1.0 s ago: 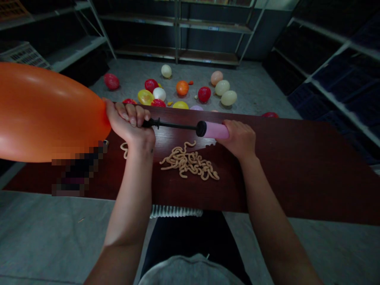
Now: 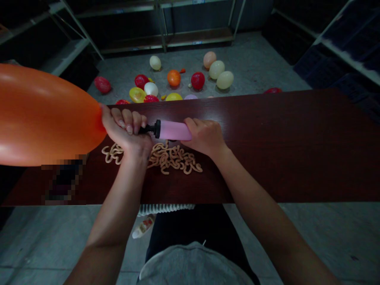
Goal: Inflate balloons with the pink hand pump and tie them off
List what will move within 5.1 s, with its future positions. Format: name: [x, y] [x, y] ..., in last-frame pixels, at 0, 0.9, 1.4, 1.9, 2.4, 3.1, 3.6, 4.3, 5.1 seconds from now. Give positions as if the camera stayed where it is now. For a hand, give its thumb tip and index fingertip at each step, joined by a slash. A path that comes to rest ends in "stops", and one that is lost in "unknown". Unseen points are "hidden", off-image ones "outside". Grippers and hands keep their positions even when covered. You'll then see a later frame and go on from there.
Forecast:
large orange balloon: [39, 115] outside [26, 116] [14, 120] outside [18, 118] [4, 122] outside outside
pink hand pump: [174, 131] [189, 119] [178, 127] [176, 126] [194, 118] [177, 126] [179, 123] [191, 119] [180, 124]
left hand: [105, 98]/[122, 127] [34, 111]/[80, 126] [86, 100]/[115, 125] [81, 96]/[119, 123] [37, 110]/[89, 121] [83, 107]/[122, 121] [74, 102]/[111, 125] [32, 106]/[95, 127] [60, 99]/[112, 130]
right hand: [182, 137]/[187, 127] [200, 119]/[208, 110] [188, 131]/[192, 124] [186, 128]/[189, 121] [204, 117]/[212, 109] [190, 127]/[191, 118] [192, 123]/[192, 116] [204, 120]/[206, 112] [192, 124]/[193, 117]

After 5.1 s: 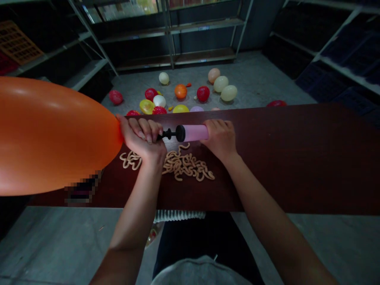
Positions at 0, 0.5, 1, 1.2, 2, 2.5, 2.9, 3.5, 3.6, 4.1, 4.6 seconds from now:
large orange balloon: [47, 135] [24, 144] [45, 141] [62, 132] [33, 155] [37, 149] [70, 132] [24, 144] [21, 149] [36, 147] [58, 127]
pink hand pump: [195, 133] [210, 126] [195, 136] [192, 138] [211, 126] [200, 131] [194, 136] [207, 128] [210, 128] [200, 131] [194, 136]
left hand: [106, 113]/[139, 137] [82, 121]/[118, 139] [117, 115]/[140, 138] [127, 113]/[148, 137] [103, 122]/[122, 138] [107, 120]/[133, 139] [130, 114]/[150, 135] [102, 118]/[122, 137] [99, 119]/[118, 138] [109, 120]/[131, 138] [130, 115]/[151, 137]
right hand: [204, 133]/[204, 127] [220, 126]/[223, 119] [203, 138]/[206, 134] [200, 141]/[203, 138] [222, 126]/[225, 118] [210, 131]/[211, 124] [203, 138]/[204, 133] [216, 129]/[217, 121] [219, 128]/[220, 121] [210, 133]/[210, 125] [202, 138]/[203, 133]

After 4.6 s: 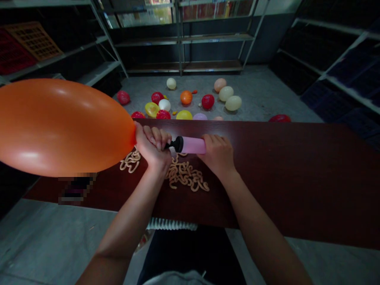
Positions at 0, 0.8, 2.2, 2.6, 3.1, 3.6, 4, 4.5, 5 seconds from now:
large orange balloon: [61, 128] [18, 141] [17, 146] [35, 134] [64, 127] [18, 148] [21, 143] [49, 128] [25, 138]
pink hand pump: [192, 146] [207, 139] [204, 141] [196, 145] [189, 147] [201, 142] [199, 144] [191, 149] [196, 144]
left hand: [132, 120]/[149, 144] [104, 123]/[118, 143] [99, 124]/[117, 143] [114, 122]/[133, 144] [128, 119]/[143, 143] [104, 124]/[122, 144] [106, 123]/[127, 144] [133, 122]/[147, 146] [114, 123]/[130, 144]
right hand: [201, 147]/[202, 142] [215, 141]/[218, 135] [212, 142]/[215, 135] [202, 147]/[207, 140] [196, 149]/[200, 143] [210, 143]/[213, 136] [206, 146]/[212, 140] [196, 152]/[201, 146] [203, 146]/[206, 139]

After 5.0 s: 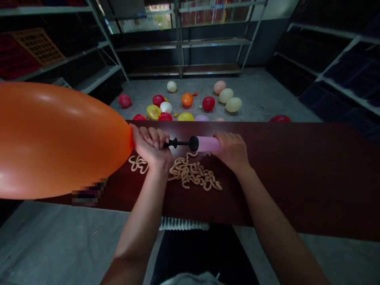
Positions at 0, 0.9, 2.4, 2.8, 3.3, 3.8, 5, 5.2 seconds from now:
large orange balloon: [55, 139] [73, 131] [49, 147] [72, 130] [80, 103] outside outside outside
pink hand pump: [207, 144] [204, 149] [211, 144] [203, 148] [205, 144] [204, 168] [206, 151] [209, 154]
left hand: [131, 125]/[147, 145] [141, 121]/[157, 143] [128, 125]/[144, 145] [146, 121]/[165, 145] [145, 105]/[150, 120] [58, 79]/[96, 117] unknown
right hand: [212, 146]/[215, 140] [208, 152]/[213, 147] [216, 146]/[219, 141] [207, 151]/[209, 146] [209, 150]/[214, 145] [205, 166]/[215, 157] [206, 160]/[213, 154] [207, 159]/[213, 152]

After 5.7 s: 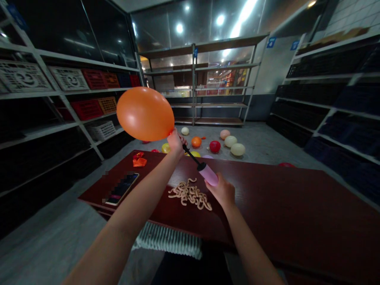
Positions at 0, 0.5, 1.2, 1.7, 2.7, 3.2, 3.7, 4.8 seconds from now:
large orange balloon: [145, 114] [161, 136] [114, 128] [163, 125] [105, 121] [140, 132] [147, 138] [146, 105]
pink hand pump: [208, 174] [208, 174] [200, 178] [210, 171] [197, 178] [207, 174] [203, 175] [208, 172]
left hand: [177, 129]/[178, 137] [189, 146]/[190, 152] [156, 136]/[154, 142] [189, 138]/[191, 147] [150, 134]/[149, 140] [174, 138]/[176, 148] [180, 151]/[181, 158] [185, 126]/[188, 141]
right hand: [207, 180]/[214, 179] [209, 181]/[215, 179] [204, 183]/[209, 181] [210, 179]/[216, 177] [198, 186]/[204, 179] [209, 181]/[214, 176] [206, 182]/[209, 177] [204, 180]/[209, 175]

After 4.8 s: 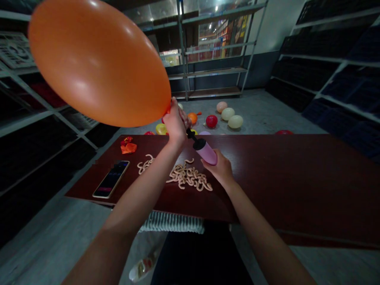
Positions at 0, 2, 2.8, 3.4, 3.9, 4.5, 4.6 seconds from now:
large orange balloon: [100, 62] [128, 118] [10, 36] [147, 79] [93, 124] [93, 84] [119, 84]
pink hand pump: [206, 152] [198, 155] [196, 157] [207, 152] [194, 161] [202, 158] [205, 156]
left hand: [171, 96]/[178, 117] [170, 125]/[171, 133] [127, 80]/[136, 102] [185, 118]/[186, 127] [145, 126]/[143, 133] [155, 106]/[162, 123] [171, 109]/[176, 126]
right hand: [202, 160]/[208, 154] [201, 162]/[206, 157] [198, 165]/[202, 156] [206, 159]/[212, 156] [197, 167]/[203, 161] [203, 164]/[209, 159] [203, 163]/[210, 158]

